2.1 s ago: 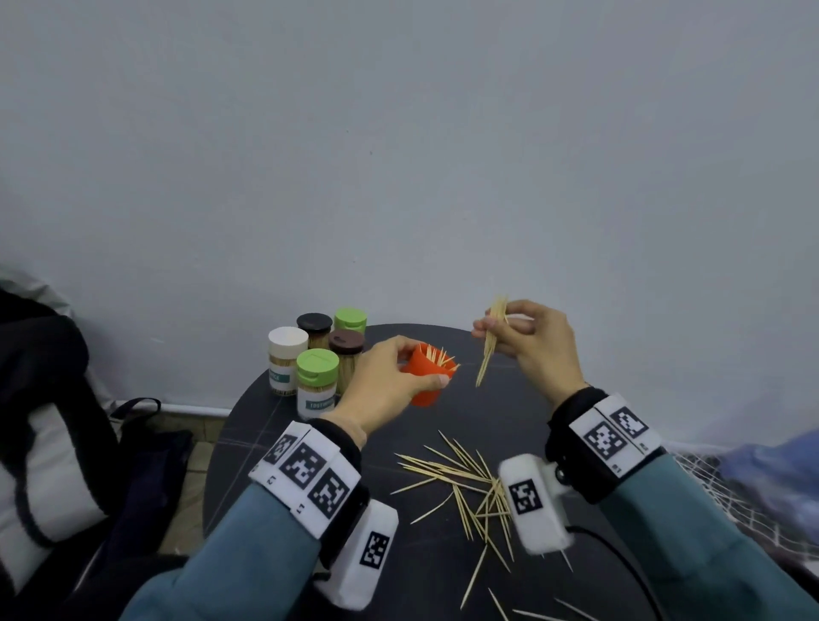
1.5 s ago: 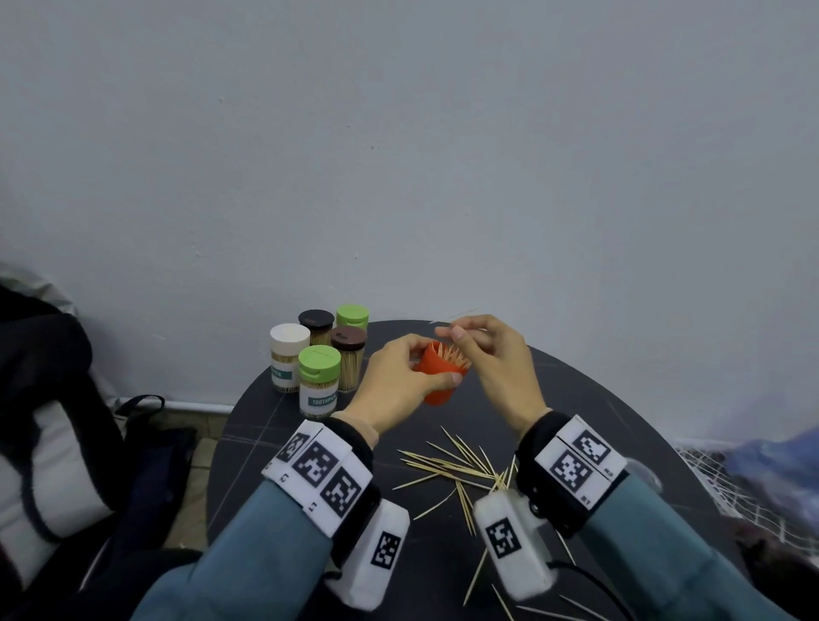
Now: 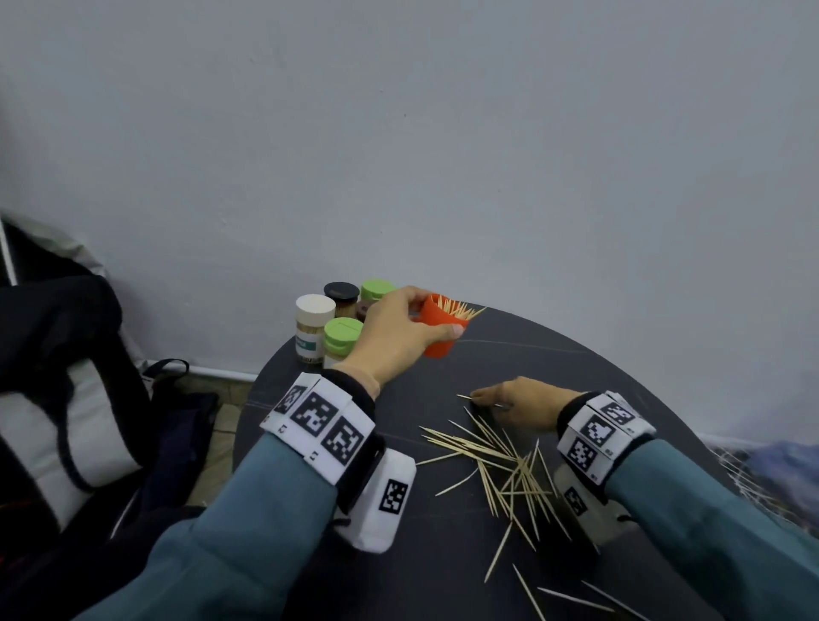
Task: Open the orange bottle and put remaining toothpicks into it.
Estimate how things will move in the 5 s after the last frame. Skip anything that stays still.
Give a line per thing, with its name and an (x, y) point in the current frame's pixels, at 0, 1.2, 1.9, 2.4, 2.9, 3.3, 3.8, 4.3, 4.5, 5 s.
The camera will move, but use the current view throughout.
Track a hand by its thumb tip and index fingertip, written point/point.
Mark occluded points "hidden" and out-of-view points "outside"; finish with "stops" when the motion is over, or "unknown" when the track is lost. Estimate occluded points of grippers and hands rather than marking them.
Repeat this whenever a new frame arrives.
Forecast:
orange toothpick bottle: (442, 327) (460, 341) (494, 345) (476, 347) stops
bunch of toothpicks: hidden (465, 447) (488, 442) (527, 356) (498, 322) hidden hidden hidden hidden hidden
left hand: (462, 323)/(433, 287) (482, 339)/(452, 299) (517, 345)/(486, 303) (499, 348)/(470, 308) (501, 352)/(473, 313) (497, 348)/(468, 308) (500, 350)/(472, 310) stops
right hand: (497, 409)/(469, 399) (467, 441)/(471, 433) (481, 429)/(483, 424) (525, 336)/(525, 334) (497, 294)/(499, 293) (533, 295)/(519, 298) (529, 460)/(551, 459) (477, 483)/(508, 462) (488, 473)/(500, 456) (499, 461)/(502, 454)

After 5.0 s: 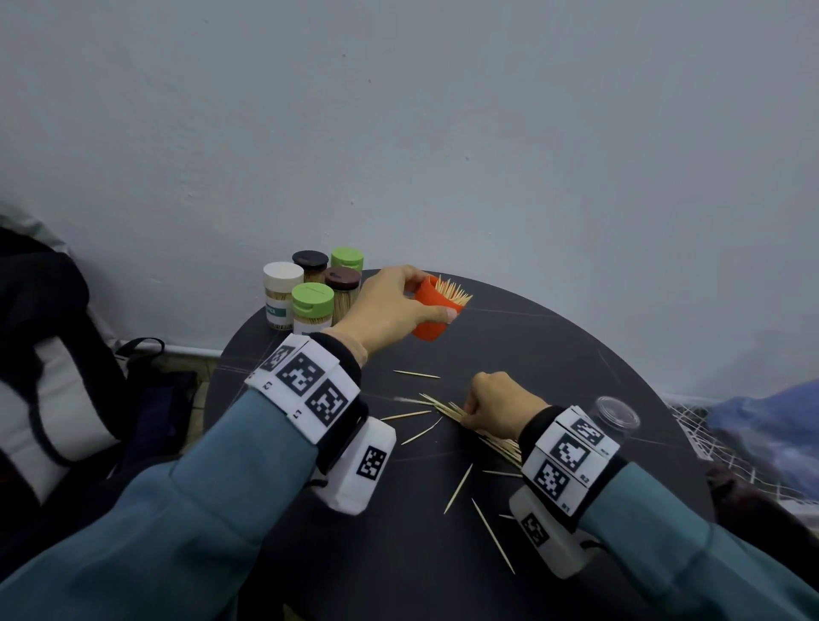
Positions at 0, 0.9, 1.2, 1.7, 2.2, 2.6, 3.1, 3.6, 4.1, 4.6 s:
orange toothpick bottle: (435, 309) (435, 313) (439, 316) (442, 315) (425, 305) (406, 301) (412, 306) (411, 306) (413, 306) (419, 310)
bunch of toothpicks: (461, 417) (494, 404) (515, 295) (457, 293) hidden hidden hidden hidden hidden hidden
bunch of toothpicks: hidden hidden hidden hidden hidden hidden (413, 420) (415, 412) (432, 392) (483, 292)
left hand: (458, 306)/(430, 269) (458, 312)/(433, 276) (461, 316)/(437, 280) (464, 316)/(442, 283) (445, 305)/(419, 268) (425, 298)/(400, 261) (434, 303)/(410, 266) (434, 302)/(407, 264) (436, 303)/(410, 265) (441, 308)/(416, 271)
right hand: (463, 413)/(467, 407) (481, 390)/(484, 388) (506, 277)/(509, 275) (457, 265)/(458, 264) (455, 337)/(447, 321) (435, 410)/(403, 372) (420, 417)/(418, 405) (421, 414)/(423, 399) (446, 395)/(442, 391) (496, 286)/(490, 287)

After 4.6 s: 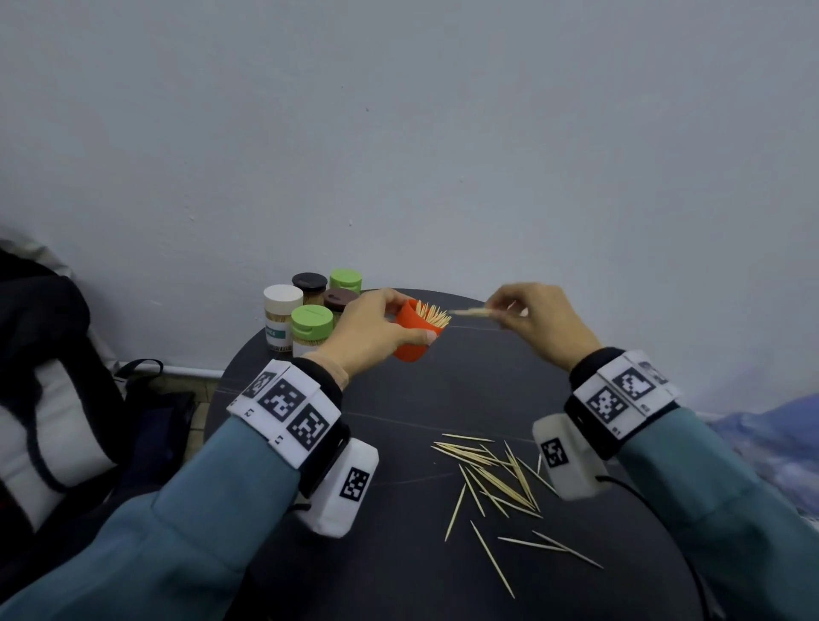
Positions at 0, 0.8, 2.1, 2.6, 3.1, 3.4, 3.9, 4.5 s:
orange toothpick bottle: (416, 332) (426, 338) (427, 343) (429, 343) (429, 344) (430, 345) (436, 351) (441, 344)
bunch of toothpicks: hidden hidden (459, 443) (460, 435) (472, 401) (500, 336) (465, 320) hidden
left hand: (437, 330)/(413, 293) (448, 339)/(427, 302) (449, 344)/(427, 307) (451, 345)/(429, 306) (451, 346)/(430, 309) (451, 347)/(432, 309) (460, 357)/(444, 320) (462, 348)/(444, 310)
right hand: (491, 307)/(485, 308) (494, 319)/(479, 308) (468, 447)/(469, 441) (473, 431)/(475, 434) (488, 396)/(487, 401) (517, 335)/(512, 334) (463, 325)/(445, 318) (467, 314)/(467, 309)

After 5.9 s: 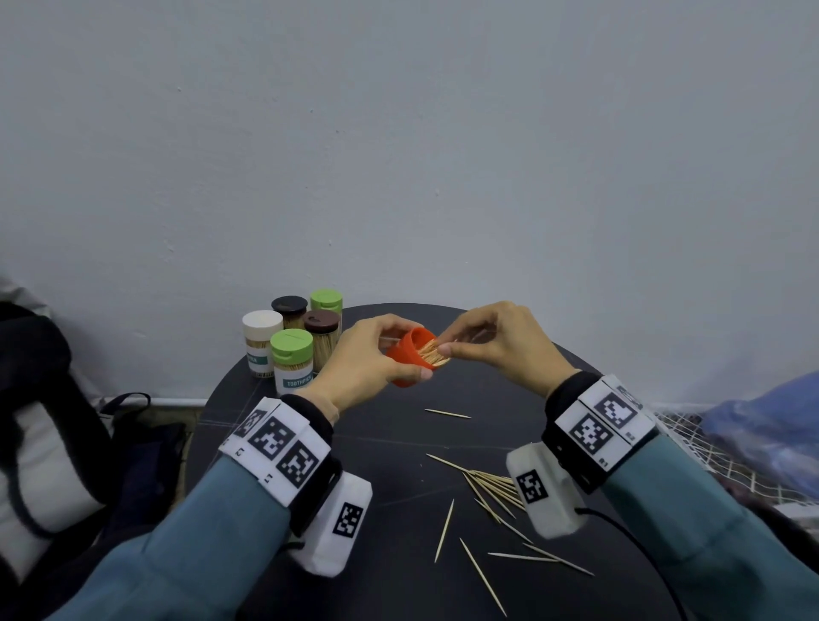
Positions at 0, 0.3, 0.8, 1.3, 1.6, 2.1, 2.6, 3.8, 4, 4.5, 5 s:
orange toothpick bottle: (412, 356) (416, 356) (415, 373) (411, 377) (411, 376) (418, 379) (417, 377) (448, 375) (450, 379) (458, 381) (457, 384)
left hand: (432, 374)/(422, 327) (432, 383)/(426, 331) (421, 401)/(427, 352) (422, 405)/(427, 356) (424, 405)/(429, 355) (426, 409)/(432, 357) (425, 406)/(431, 355) (464, 397)/(458, 348) (467, 399)/(461, 350) (473, 400)/(468, 351) (474, 404)/(468, 354)
right hand: (435, 350)/(434, 346) (438, 347)/(436, 336) (428, 358)/(421, 353) (420, 356)/(414, 381) (416, 365)/(403, 383) (419, 412)/(404, 389) (425, 399)/(421, 391) (523, 460)/(519, 437) (519, 477)/(515, 461) (495, 497)/(494, 462) (510, 487)/(511, 478)

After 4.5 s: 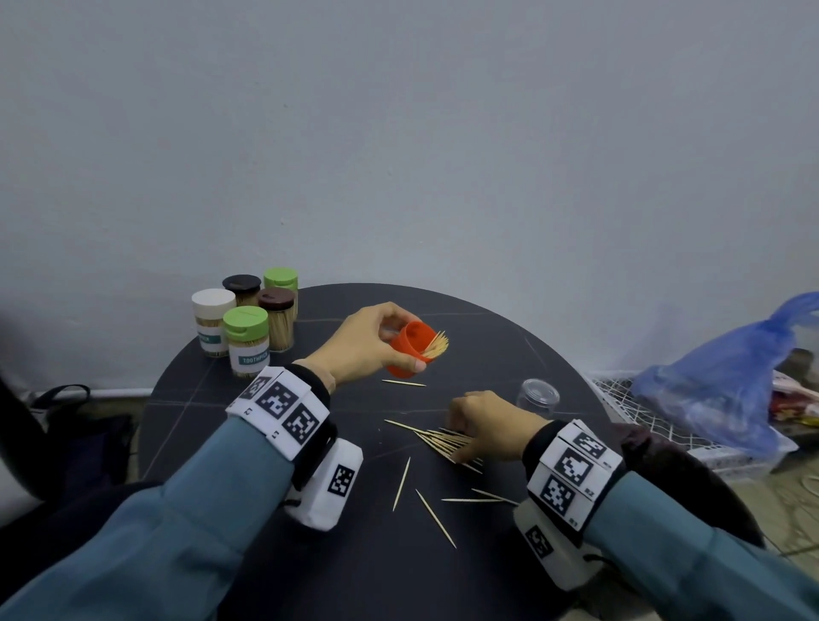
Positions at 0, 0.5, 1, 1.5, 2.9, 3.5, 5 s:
bunch of toothpicks: (448, 442) (465, 448) (479, 427) (468, 386) hidden hidden hidden
bunch of toothpicks: hidden hidden hidden hidden (458, 449) (455, 457) (490, 448)
right hand: (448, 453)/(447, 424) (462, 444)/(463, 437) (469, 424)/(469, 416) (460, 380)/(463, 376) (459, 444)/(450, 395) (451, 459)/(450, 445) (478, 442)/(477, 436)

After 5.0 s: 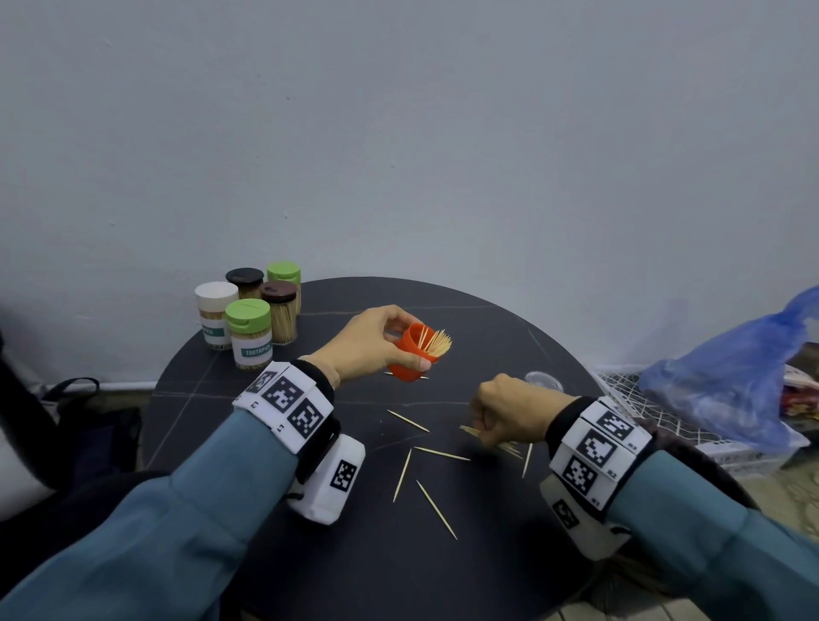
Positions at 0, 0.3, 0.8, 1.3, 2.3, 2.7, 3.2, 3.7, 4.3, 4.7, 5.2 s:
orange toothpick bottle: (416, 352) (414, 352) (414, 356) (399, 348) (378, 345) (380, 347) (383, 351) (389, 352) (395, 357) stops
bunch of toothpicks: (491, 440) (488, 367) (441, 323) hidden hidden hidden hidden hidden hidden hidden hidden
bunch of toothpicks: hidden hidden hidden hidden (404, 440) (411, 464) (458, 443) (477, 417) (450, 310) (417, 336) hidden
left hand: (431, 362)/(422, 322) (430, 361)/(420, 322) (434, 366)/(425, 329) (414, 355)/(403, 314) (395, 345)/(392, 308) (398, 349)/(396, 313) (400, 352)/(398, 314) (405, 353)/(403, 316) (411, 360)/(411, 322) stops
right hand: (479, 434)/(479, 428) (472, 351)/(476, 356) (435, 305)/(437, 300) (449, 325)/(434, 310) (406, 468)/(385, 440) (425, 453)/(419, 456) (476, 448)/(476, 447) (473, 414)/(467, 412) (445, 296)/(457, 273) (413, 320)/(410, 319) (397, 330)/(407, 330)

